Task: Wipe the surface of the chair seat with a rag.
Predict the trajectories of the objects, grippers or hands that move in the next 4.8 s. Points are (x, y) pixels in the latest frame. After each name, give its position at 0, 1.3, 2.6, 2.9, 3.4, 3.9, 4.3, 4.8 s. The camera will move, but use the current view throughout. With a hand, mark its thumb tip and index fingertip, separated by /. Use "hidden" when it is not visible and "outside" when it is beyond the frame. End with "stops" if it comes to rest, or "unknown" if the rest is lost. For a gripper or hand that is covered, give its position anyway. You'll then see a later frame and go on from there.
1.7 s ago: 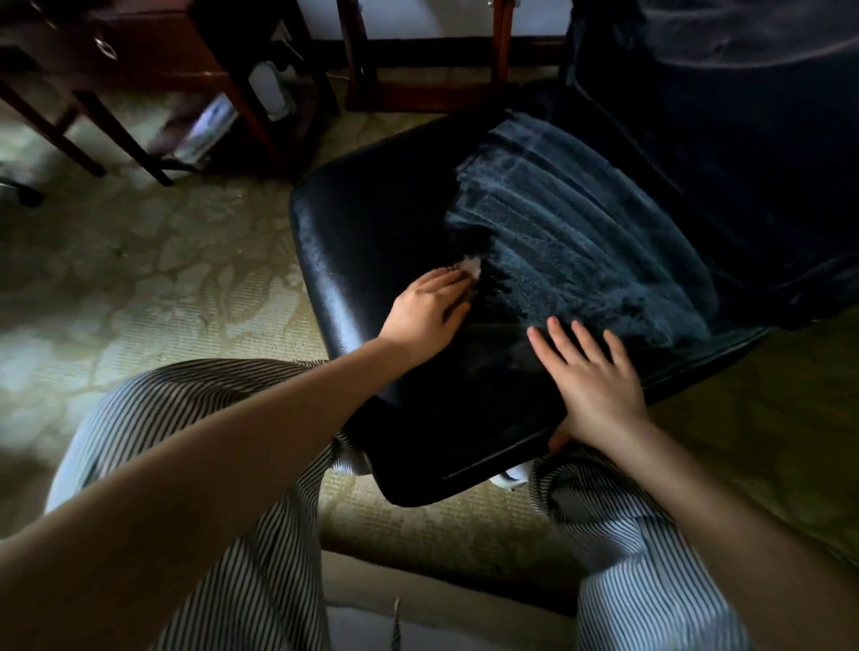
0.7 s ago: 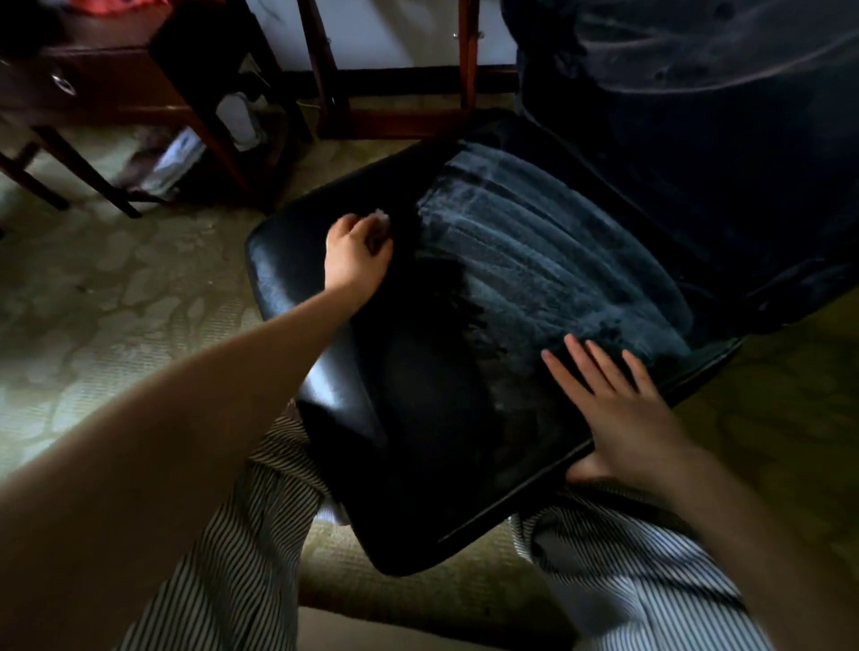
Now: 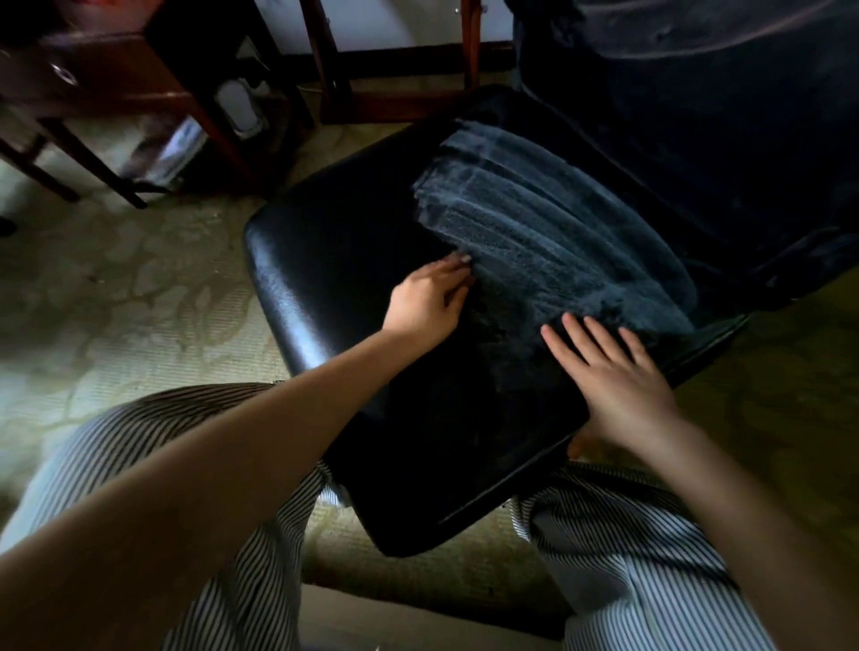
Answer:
small pinkish-brown rag: (462, 260) (403, 193) (393, 164) (396, 165) (516, 250) (566, 314) (409, 147) (410, 151)
left hand: (462, 284)/(467, 265) (408, 202)/(404, 198) (394, 174)/(399, 170) (402, 175)/(401, 169) (517, 274)/(524, 254) (555, 331)/(555, 328) (409, 161)/(410, 161) (420, 161)/(416, 158)
right hand: (551, 437)/(542, 315) (567, 437)/(578, 302) (565, 430)/(579, 297) (561, 430)/(585, 297) (560, 429)/(574, 298) (565, 431)/(586, 297) (575, 414)/(596, 289) (571, 416)/(589, 282)

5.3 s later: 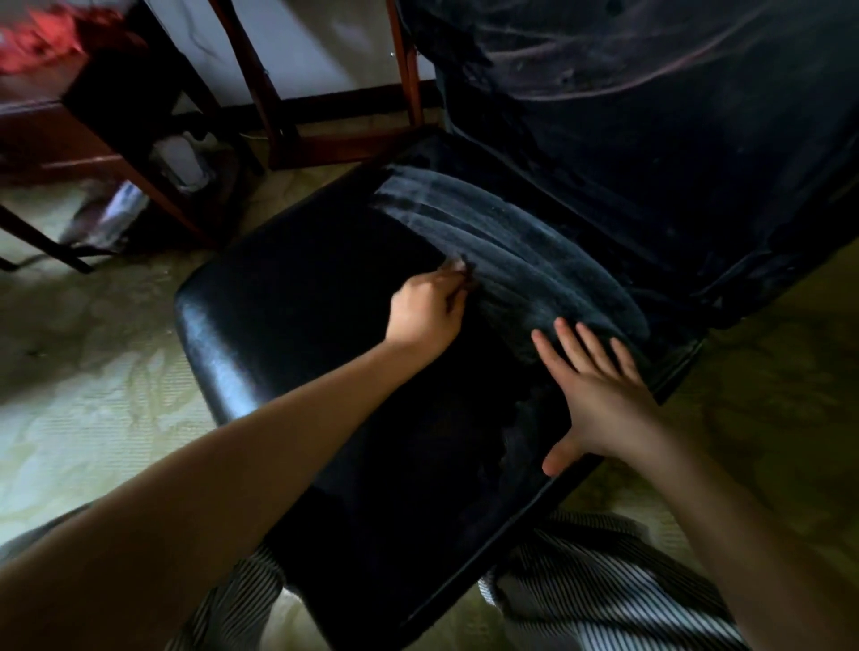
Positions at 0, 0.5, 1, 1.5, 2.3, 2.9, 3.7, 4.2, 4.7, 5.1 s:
small pinkish-brown rag: (456, 267) (519, 349) (367, 203) (376, 189) (514, 324) (349, 181) (515, 279) (441, 230) (379, 162) (409, 161)
left hand: (461, 293)/(468, 277) (521, 407)/(524, 367) (368, 221)/(369, 208) (378, 200)/(378, 186) (502, 346)/(515, 332) (355, 185)/(356, 182) (512, 312)/(522, 298) (437, 251)/(446, 238) (376, 165)/(376, 167) (413, 169)/(416, 155)
right hand: (534, 473)/(534, 323) (537, 466)/(547, 326) (512, 318)/(527, 274) (521, 318)/(534, 294) (545, 316)/(554, 285) (536, 317)/(547, 288) (535, 318)/(548, 294) (534, 322)/(541, 296) stops

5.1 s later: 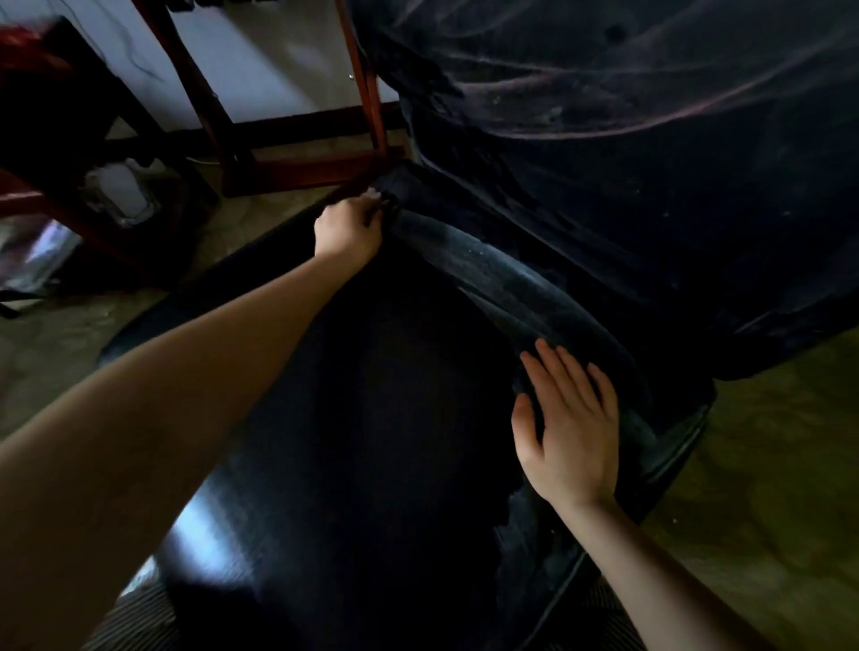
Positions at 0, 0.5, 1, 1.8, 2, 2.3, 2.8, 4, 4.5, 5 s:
small pinkish-brown rag: (372, 197) (451, 254) (519, 342) (474, 285) (511, 313) (574, 396) (497, 363) (635, 413) (562, 563) (611, 440)
black leather swivel chair: (409, 383) (409, 383) (409, 383) (409, 383) (409, 383) (409, 383) (409, 383) (433, 362) (422, 378) (413, 384)
left hand: (377, 207)/(379, 191) (449, 276)/(462, 251) (510, 367)/(520, 348) (477, 308)/(483, 287) (507, 342)/(513, 318) (556, 433)/(570, 408) (493, 389)/(509, 362) (607, 423)/(631, 408) (536, 570)/(561, 549) (579, 458)/(597, 432)
right hand: (523, 390)/(528, 357) (522, 388)/(526, 359) (533, 386)/(525, 358) (603, 539)/(613, 386) (604, 535)/(613, 384) (605, 534)/(632, 384) (607, 554)/(697, 430) (607, 497)/(680, 389) (605, 510)/(685, 399) (572, 634)/(648, 497)

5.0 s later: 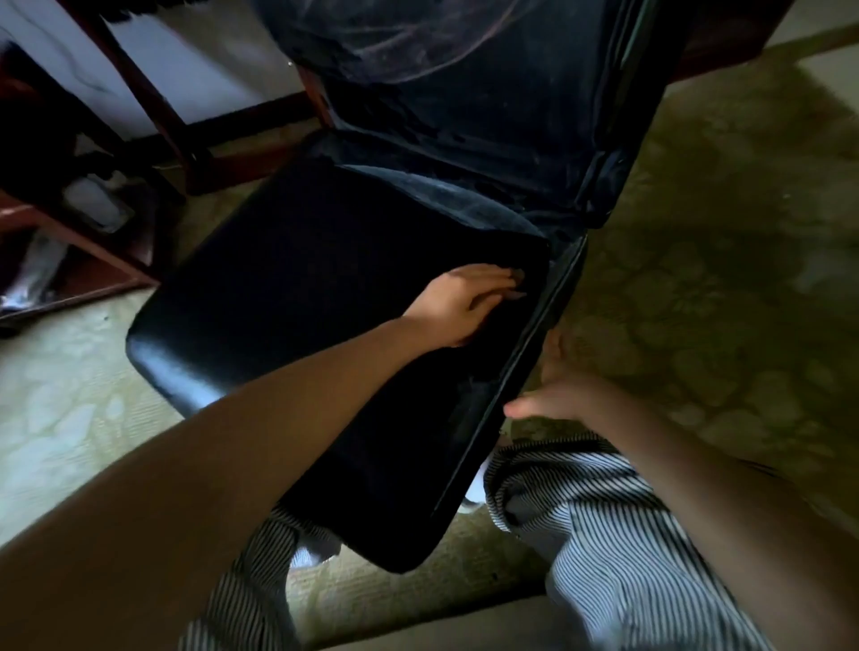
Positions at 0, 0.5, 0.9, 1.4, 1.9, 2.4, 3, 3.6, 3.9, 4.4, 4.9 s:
small pinkish-brown rag: (514, 285) (509, 332) (461, 415) (400, 486) (438, 414) (295, 564) (226, 555) (215, 502) (171, 472) (259, 449) (158, 426)
black leather swivel chair: (383, 295) (382, 293) (381, 289) (378, 293) (379, 295) (367, 297) (371, 290) (367, 288) (362, 301) (354, 304) (352, 300)
left hand: (494, 299)/(506, 284) (484, 342)/(505, 332) (441, 418)/(459, 412) (377, 503)/(397, 492) (419, 439)/(437, 416) (281, 536)/(297, 513) (203, 537)/(200, 519) (198, 503)/(199, 485) (155, 474)/(171, 467) (258, 452)/(270, 436) (151, 433)/(159, 424)
right hand: (503, 408)/(549, 324) (468, 432)/(532, 345) (473, 438)/(533, 347) (472, 430)/(534, 351) (465, 429)/(487, 350) (422, 451)/(387, 355) (391, 470)/(360, 397) (317, 469)/(303, 390) (304, 457)/(283, 384) (298, 453)/(274, 383) (296, 456)/(278, 385)

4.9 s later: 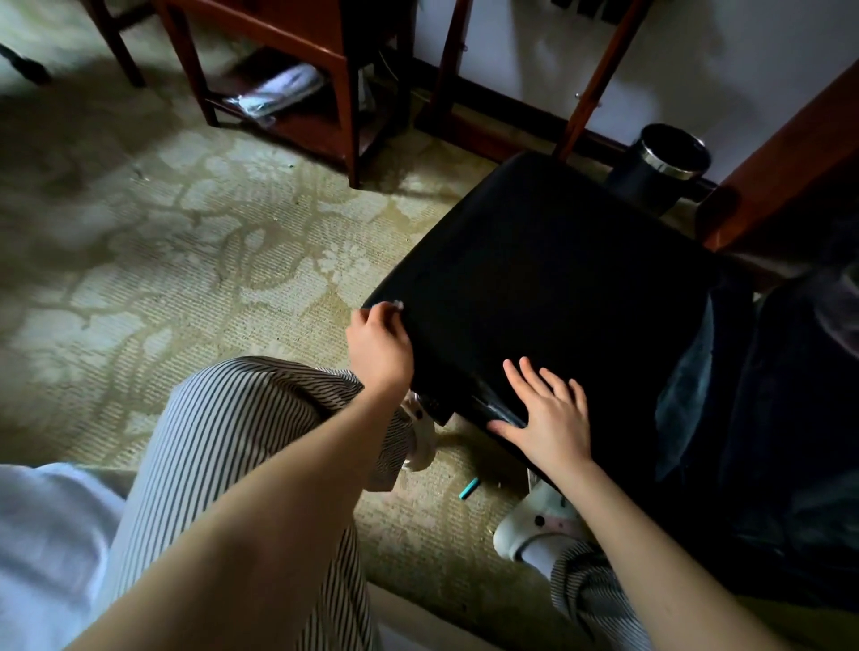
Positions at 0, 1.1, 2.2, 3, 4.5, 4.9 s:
small pinkish-brown rag: (396, 309) (360, 314) (380, 349) (479, 392) (535, 371) (501, 310)
black leather swivel chair: (564, 322) (563, 319) (567, 322) (578, 321) (597, 323) (595, 315)
left hand: (393, 311)/(393, 306) (346, 321)/(351, 315) (376, 349)/(372, 348) (494, 409)/(484, 402) (531, 388)/(539, 371) (498, 326)/(494, 308)
right hand: (488, 413)/(510, 351) (492, 427)/(514, 365) (517, 429)/(552, 362) (525, 449)/(560, 385) (542, 493)/(575, 420) (532, 493)/(566, 421)

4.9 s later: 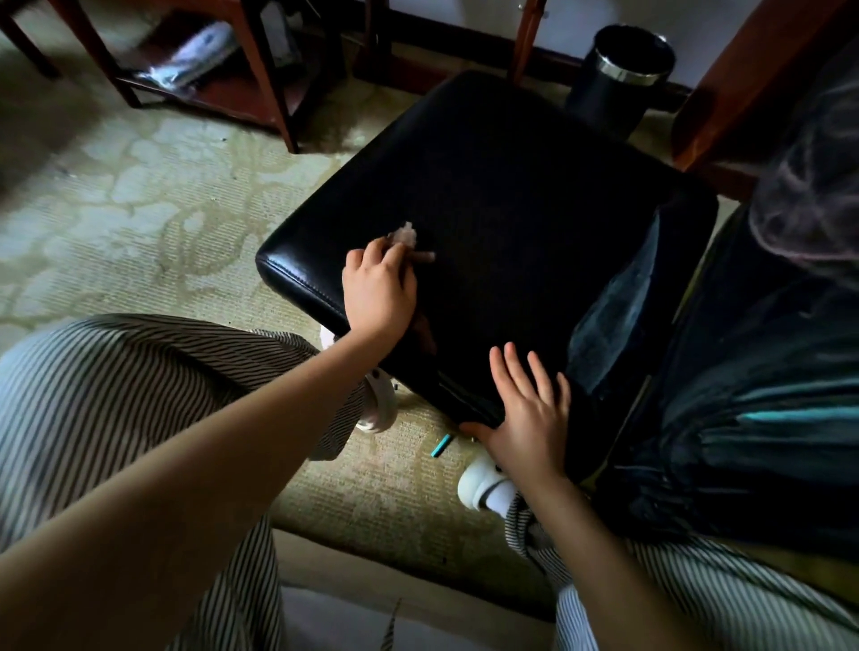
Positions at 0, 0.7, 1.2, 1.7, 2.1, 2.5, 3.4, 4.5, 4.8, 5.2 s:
small pinkish-brown rag: (407, 251) (434, 287) (353, 317) (438, 377) (511, 451) (384, 337) (443, 422) (584, 268) (608, 296) (561, 410)
black leather swivel chair: (510, 242) (503, 259) (504, 264) (505, 262) (507, 260) (509, 261) (509, 259) (535, 256) (540, 254) (543, 254)
left hand: (404, 269)/(402, 250) (427, 310)/(432, 293) (363, 342)/(349, 316) (440, 400)/(443, 362) (505, 476)/(506, 429) (398, 369)/(380, 331) (452, 425)/(431, 396) (598, 269)/(591, 247) (618, 313)/(631, 299) (627, 400)/(639, 389)
right hand: (461, 443)/(492, 362) (508, 447)/(530, 363) (517, 457)/(538, 370) (527, 456)/(538, 373) (541, 455)/(539, 374) (517, 462)/(538, 376) (518, 460)/(538, 373) (573, 423)/(657, 381) (572, 414)/(661, 382) (580, 415)/(660, 381)

